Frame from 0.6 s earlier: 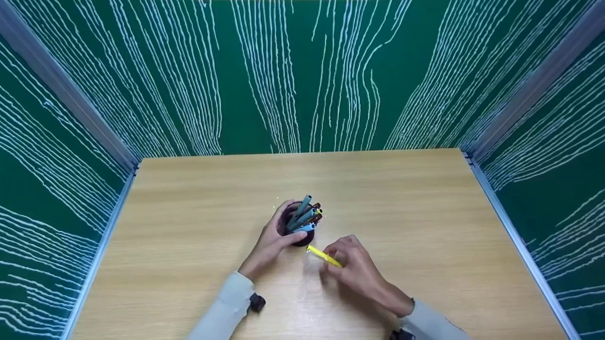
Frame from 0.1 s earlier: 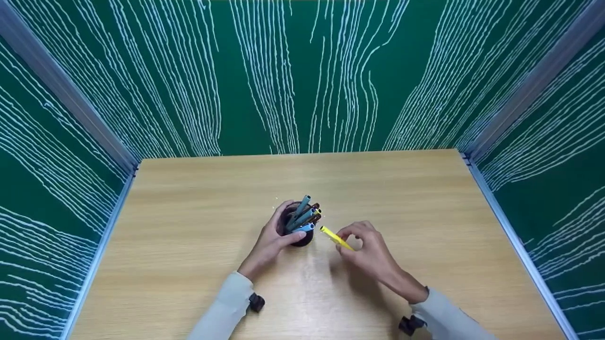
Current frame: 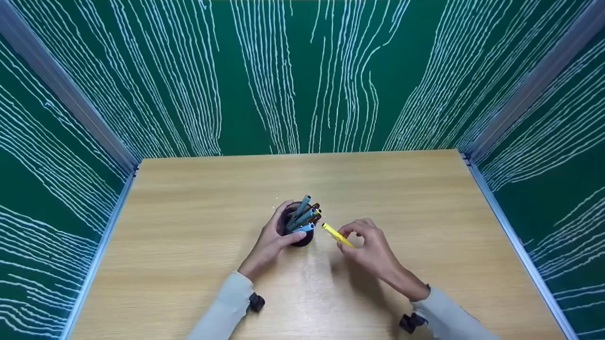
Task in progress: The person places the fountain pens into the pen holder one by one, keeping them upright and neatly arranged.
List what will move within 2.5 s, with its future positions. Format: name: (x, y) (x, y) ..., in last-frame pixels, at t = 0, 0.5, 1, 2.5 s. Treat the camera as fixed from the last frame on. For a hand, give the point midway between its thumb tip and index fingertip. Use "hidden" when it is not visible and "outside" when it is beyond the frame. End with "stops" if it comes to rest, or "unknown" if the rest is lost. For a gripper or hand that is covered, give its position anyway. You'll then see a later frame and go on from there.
yellow fountain pen: (338, 236) (338, 224) (343, 214) (311, 205)
right hand: (350, 239) (351, 226) (353, 211) (326, 202)

